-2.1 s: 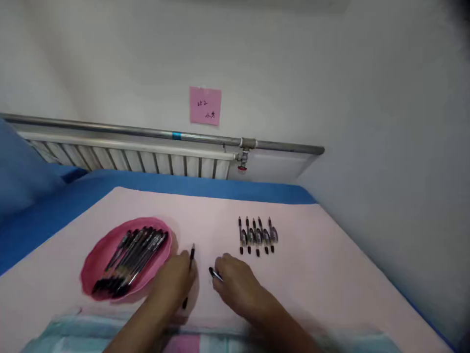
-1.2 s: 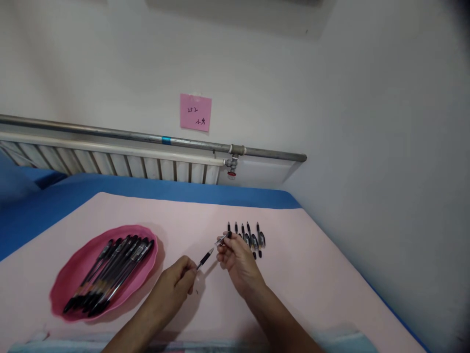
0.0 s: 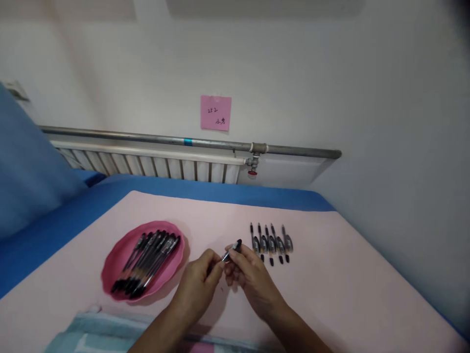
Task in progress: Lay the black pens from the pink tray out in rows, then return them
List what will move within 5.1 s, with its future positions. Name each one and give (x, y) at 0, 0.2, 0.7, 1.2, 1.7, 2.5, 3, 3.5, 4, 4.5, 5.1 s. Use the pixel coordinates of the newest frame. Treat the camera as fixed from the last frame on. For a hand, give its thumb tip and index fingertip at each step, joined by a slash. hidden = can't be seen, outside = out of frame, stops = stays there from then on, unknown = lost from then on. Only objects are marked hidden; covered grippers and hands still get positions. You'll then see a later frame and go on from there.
black pen: (220, 262) (182, 242) (157, 248) hidden hidden hidden hidden hidden hidden hidden hidden
black pen: (253, 242) (253, 242) (253, 242) (249, 242) (239, 256) (211, 266) (226, 270) (226, 267) (226, 267) (196, 250) (145, 247)
clear and black pen cap: (233, 250) (194, 227) hidden hidden hidden hidden hidden hidden hidden hidden hidden
clear and black pen cap: (256, 244) (256, 244) (256, 244) (250, 253) (244, 261) (225, 265) (246, 240) (238, 248) (235, 252) (210, 235) hidden
left hand: (222, 260)/(221, 272) (186, 241)/(185, 250) (163, 242)/(162, 248) (199, 256)/(199, 254) (217, 266)/(214, 274) (213, 250)/(214, 258) (230, 265)/(226, 279) (229, 266)/(222, 284) (227, 267)/(227, 282) (203, 248)/(204, 255) (153, 241)/(149, 248)
right hand: (229, 248)/(226, 253) (232, 245)/(229, 251) (266, 235)/(265, 237) (250, 249)/(247, 251) (247, 266)/(245, 262) (224, 267)/(222, 260) (246, 236)/(247, 235) (238, 242)/(238, 248) (233, 245)/(237, 255) (230, 246)/(228, 254) (274, 230)/(274, 231)

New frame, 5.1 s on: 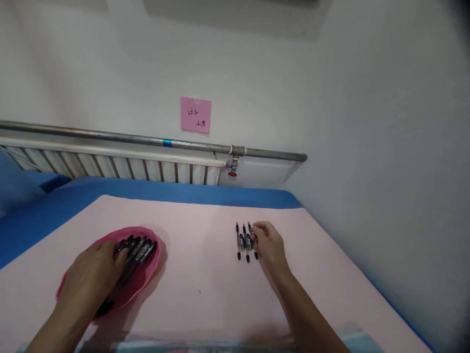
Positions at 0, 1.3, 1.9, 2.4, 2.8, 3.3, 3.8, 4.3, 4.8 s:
black pen: (238, 241) (207, 261) (180, 263) (183, 269) (189, 272) (190, 270) (189, 269) (141, 244) (119, 253)
clear and black pen cap: (242, 242) (216, 262) (205, 270) (223, 239) (219, 240) (207, 255) (207, 255) (161, 224) hidden
left hand: (124, 247)/(120, 256) (195, 269)/(194, 278) (183, 258)/(181, 256) (192, 268)/(193, 275) (196, 270)/(196, 280) (199, 268)/(202, 274) (200, 268)/(199, 276) (153, 243)/(156, 242) (122, 249)/(121, 256)
right hand: (250, 227)/(249, 228) (219, 266)/(210, 265) (214, 274)/(203, 273) (220, 238)/(221, 236) (221, 236)/(224, 236) (208, 249)/(212, 252) (206, 251)/(210, 256) (209, 248)/(209, 252) (235, 240)/(232, 242)

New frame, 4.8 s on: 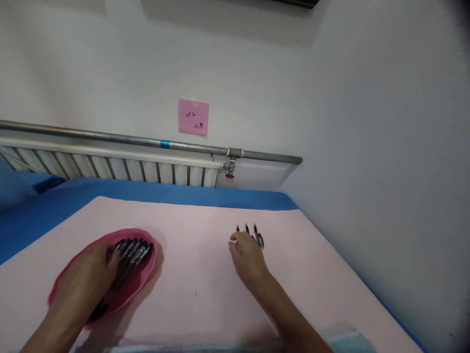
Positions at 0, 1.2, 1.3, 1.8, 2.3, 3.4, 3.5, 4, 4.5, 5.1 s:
black pen: (238, 231) (200, 261) (198, 264) (174, 272) (180, 270) (180, 272) (177, 273) (134, 248) (99, 262) hidden
black pen: (248, 232) (248, 232) (248, 232) (248, 232) (248, 232) (248, 232) (248, 232) (248, 232) (242, 236) (208, 258)
clear and black pen cap: hidden hidden hidden hidden (218, 242) (206, 255) (205, 255) (168, 230) hidden hidden
left hand: (118, 251)/(117, 258) (187, 273)/(187, 279) (190, 275)/(187, 284) (190, 262)/(188, 273) (192, 267)/(188, 280) (198, 272)/(194, 283) (197, 271)/(193, 283) (160, 250)/(162, 254) (111, 257)/(102, 268) (189, 265)/(188, 263)
right hand: (232, 242)/(229, 244) (215, 275)/(208, 270) (212, 278)/(205, 272) (197, 281)/(189, 281) (218, 243)/(220, 238) (201, 264)/(201, 267) (201, 265)/(201, 268) (198, 261)/(198, 268) (242, 244)/(239, 247) (216, 274)/(211, 269)

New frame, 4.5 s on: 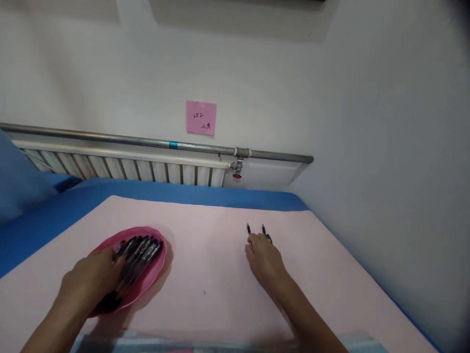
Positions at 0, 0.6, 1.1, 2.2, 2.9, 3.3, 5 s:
black pen: (250, 236) (216, 257) (198, 284) (194, 292) (195, 294) (195, 291) hidden
clear and black pen cap: (262, 244) (262, 244) (262, 244) (227, 247) (227, 248) (215, 261) hidden
left hand: (124, 253)/(116, 263) (198, 264)/(197, 261) (198, 261)/(196, 267) (208, 270)/(205, 283) (210, 272)/(206, 286) (209, 280)/(207, 287) unknown
right hand: (250, 244)/(247, 247) (224, 274)/(219, 269) (228, 261)/(226, 262) (227, 245)/(231, 247) (227, 245)/(229, 249) (217, 257)/(216, 259) (265, 240)/(264, 237)

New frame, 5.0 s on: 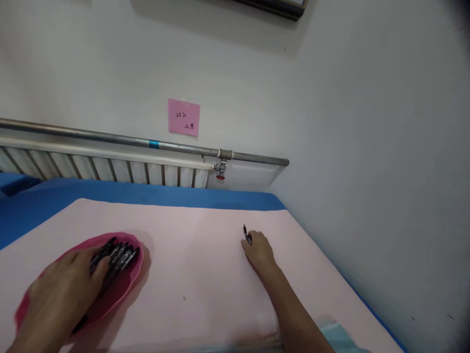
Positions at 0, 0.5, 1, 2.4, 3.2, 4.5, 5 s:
black pen: (248, 239) (210, 262) (169, 292) (174, 289) (171, 280) (83, 267) hidden
clear and black pen cap: hidden hidden (191, 269) (190, 266) (185, 265) (104, 245) hidden
right hand: (246, 239)/(246, 237) (212, 261)/(206, 257) (192, 267)/(188, 259) (191, 259)/(191, 259) (187, 259)/(186, 266) (189, 268)/(190, 274) (189, 272)/(189, 278)

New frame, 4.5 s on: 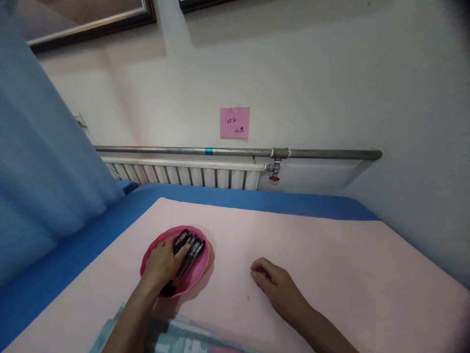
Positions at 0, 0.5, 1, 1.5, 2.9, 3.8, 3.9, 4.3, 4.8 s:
left hand: (186, 242)/(177, 240) (191, 249)/(175, 238) (186, 249)/(174, 239) (191, 259)/(181, 233) (194, 252)/(188, 239) (193, 251)/(186, 238) (194, 252)/(188, 239) (196, 256)/(190, 241) (196, 256)/(190, 241)
right hand: (253, 271)/(255, 277) (254, 275)/(254, 281) (255, 276)/(254, 282) (260, 270)/(259, 278) (265, 279)/(259, 284) (266, 283)/(260, 288) stops

